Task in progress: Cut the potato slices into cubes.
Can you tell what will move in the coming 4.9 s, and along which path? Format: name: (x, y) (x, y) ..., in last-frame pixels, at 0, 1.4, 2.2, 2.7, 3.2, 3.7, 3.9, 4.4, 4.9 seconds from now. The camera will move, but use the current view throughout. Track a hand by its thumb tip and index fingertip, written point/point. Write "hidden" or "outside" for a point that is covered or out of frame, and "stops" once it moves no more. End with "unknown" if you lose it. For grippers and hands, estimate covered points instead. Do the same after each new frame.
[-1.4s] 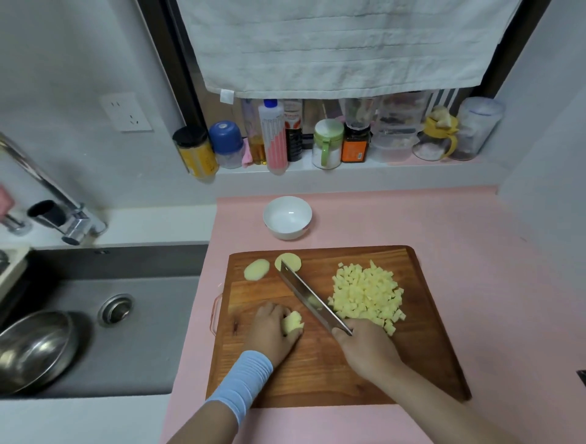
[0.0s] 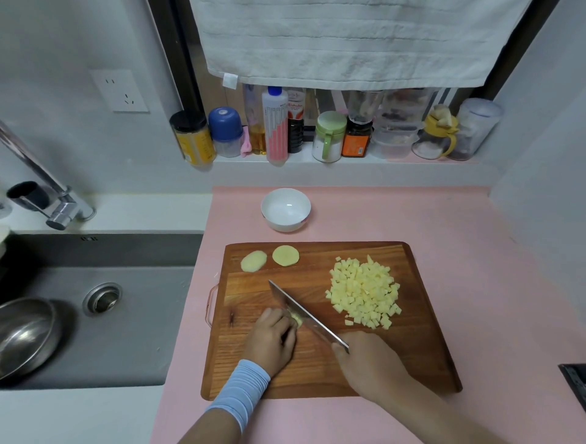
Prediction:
steel cleaver with dark handle: (312, 323) (291, 311) (294, 314) (292, 320) (287, 313) (318, 300) (338, 284) (360, 299) (350, 294)
bunch of potato strips: (295, 319) (290, 324) (289, 322) (292, 327) (285, 323) (289, 315) (324, 300) (334, 310) (334, 310)
left hand: (293, 327)/(294, 329) (292, 326)/(291, 329) (288, 329)/(287, 331) (286, 332)/(286, 332) (283, 333)/(279, 331) (290, 316)/(286, 310) (318, 307)/(317, 295) (318, 281)/(336, 290) (318, 283)/(343, 287)
right hand: (334, 340)/(340, 360) (314, 331)/(321, 350) (315, 330)/(317, 342) (314, 340)/(314, 353) (309, 333)/(314, 350) (338, 316)/(340, 331) (360, 300)/(362, 317) (384, 306)/(373, 304) (374, 299)/(360, 293)

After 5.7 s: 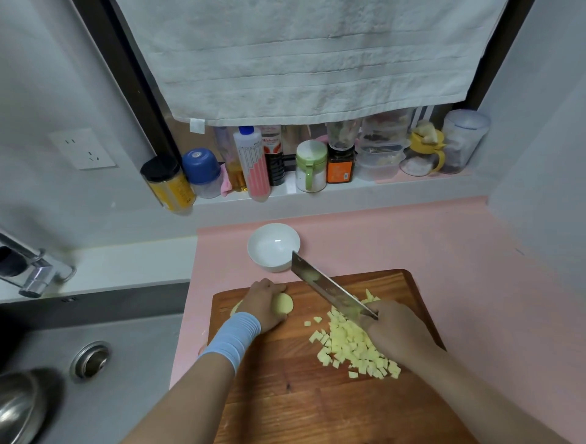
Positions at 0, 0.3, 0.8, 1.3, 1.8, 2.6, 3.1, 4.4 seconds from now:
steel cleaver with dark handle: (335, 293) (325, 305) (300, 370) (302, 404) (293, 384) (306, 403) (276, 391) (274, 396)
round potato slice: (281, 303) (277, 318) (285, 393) (285, 395) (284, 394) (284, 397) (280, 395) (277, 397)
left hand: (285, 315)/(284, 288) (282, 323)/(287, 320) (294, 416)/(291, 400) (285, 410)/(288, 403) (284, 410)/(286, 407) (285, 410)/(286, 407) (286, 410)/(284, 411) (284, 410)/(284, 413)
right hand: (358, 314)/(366, 331) (338, 320)/(361, 347) (328, 388)/(339, 412) (331, 410)/(331, 408) (327, 395)/(326, 407) (340, 410)/(334, 411) (316, 401)/(320, 417) (307, 409)/(313, 423)

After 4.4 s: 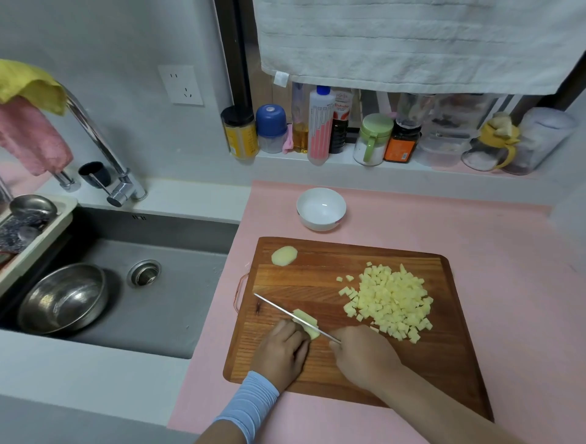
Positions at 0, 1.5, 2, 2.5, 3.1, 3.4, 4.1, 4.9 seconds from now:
steel cleaver with dark handle: (304, 322) (311, 332) (290, 315) (309, 306) (318, 317) (330, 310) (350, 285) (345, 295)
round potato slice: (306, 324) (305, 325) (304, 323) (302, 324) (304, 305) (298, 297) (307, 307) (305, 313)
left hand: (308, 338)/(307, 340) (306, 339)/(305, 341) (305, 338)/(305, 340) (248, 309)/(263, 306) (313, 302)/(317, 302) (294, 284)/(294, 287) (304, 289)/(311, 275) (313, 326)/(309, 300)
right hand: (331, 339)/(333, 351) (337, 351)/(349, 370) (320, 340)/(327, 351) (335, 322)/(338, 337) (354, 323)/(340, 312) (362, 310)/(347, 296) (373, 311)/(385, 333) (363, 324)/(373, 346)

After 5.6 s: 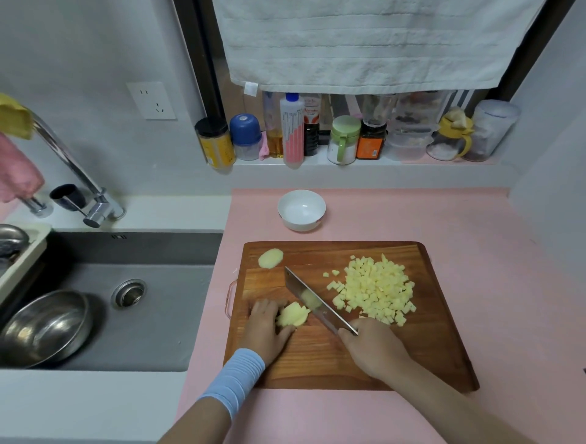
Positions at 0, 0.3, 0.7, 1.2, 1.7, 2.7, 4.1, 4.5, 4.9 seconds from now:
steel cleaver with dark handle: (320, 307) (314, 311) (312, 311) (314, 312) (311, 310) (294, 303) (288, 301) (288, 320) (279, 314)
left hand: (293, 328)/(286, 304) (291, 330)/(288, 312) (298, 330)/(294, 327) (300, 328)/(291, 313) (296, 330)/(292, 328) (292, 331)/(288, 330) (282, 331)/(282, 332) stops
right hand: (342, 326)/(343, 345) (337, 329)/(345, 350) (334, 330)/(341, 351) (336, 331)/(344, 351) (332, 328)/(330, 341) (311, 323)/(313, 340) (305, 317)/(308, 334) (310, 339)/(314, 356) (298, 333)/(300, 347)

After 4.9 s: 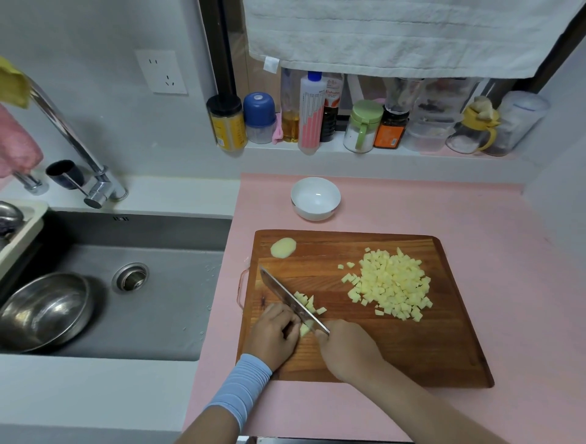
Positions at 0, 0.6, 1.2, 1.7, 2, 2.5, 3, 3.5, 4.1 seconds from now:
steel cleaver with dark handle: (297, 307) (316, 288) (336, 298) (366, 281) (392, 272) (353, 258) (348, 263) (350, 273) (331, 310)
round potato slice: (305, 315) (308, 310) (308, 310) (329, 295) (365, 284) hidden hidden hidden hidden
oval potato slice: (283, 247) (283, 247) (283, 247) (283, 247) (283, 247) (287, 246) (319, 278) (317, 307) (316, 307)
left hand: (298, 321)/(296, 325) (285, 299)/(289, 300) (267, 270)/(285, 261) (323, 296)/(317, 282) (357, 292)/(351, 271) (288, 250)/(281, 236) (317, 279)/(313, 264) (324, 318)/(315, 294) (314, 315)/(314, 309)
right hand: (317, 326)/(319, 341) (339, 304)/(331, 307) (366, 302)/(353, 287) (393, 295)/(385, 282) (415, 289)/(406, 280) (375, 278)/(365, 278) (365, 283)/(365, 296) (364, 294)/(363, 311) (360, 324)/(360, 335)

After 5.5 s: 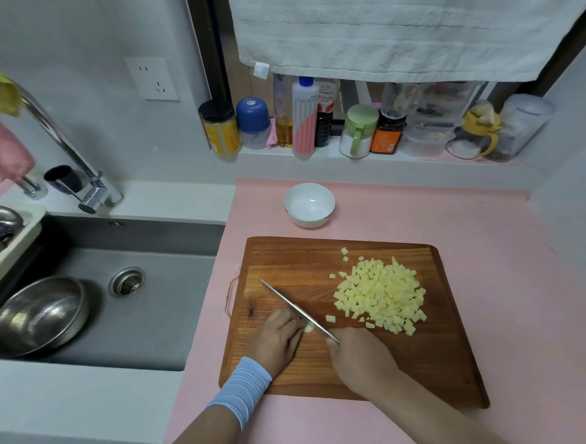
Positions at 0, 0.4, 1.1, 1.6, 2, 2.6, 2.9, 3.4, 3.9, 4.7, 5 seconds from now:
steel cleaver with dark handle: (305, 314) (287, 299) (305, 321) (293, 309) (311, 287) (322, 288) (317, 300) (319, 312) (308, 308) (306, 317) (299, 308)
left hand: (302, 326)/(304, 325) (301, 326)/(301, 328) (300, 326)/(299, 329) (299, 328)/(300, 330) (284, 319)/(294, 305) (303, 332)/(299, 310) (304, 328)/(300, 311) (298, 321)/(298, 321) (298, 324)/(298, 324) (293, 326)/(294, 325) (291, 327)/(292, 325)
right hand: (329, 336)/(329, 355) (310, 318)/(309, 332) (331, 339)/(334, 357) (316, 328)/(318, 342) (333, 311)/(342, 334) (342, 308)/(340, 322) (336, 321)/(333, 338) (338, 334)/(338, 356) (324, 334)/(325, 354) (324, 344)/(324, 365) (315, 332)/(314, 349)

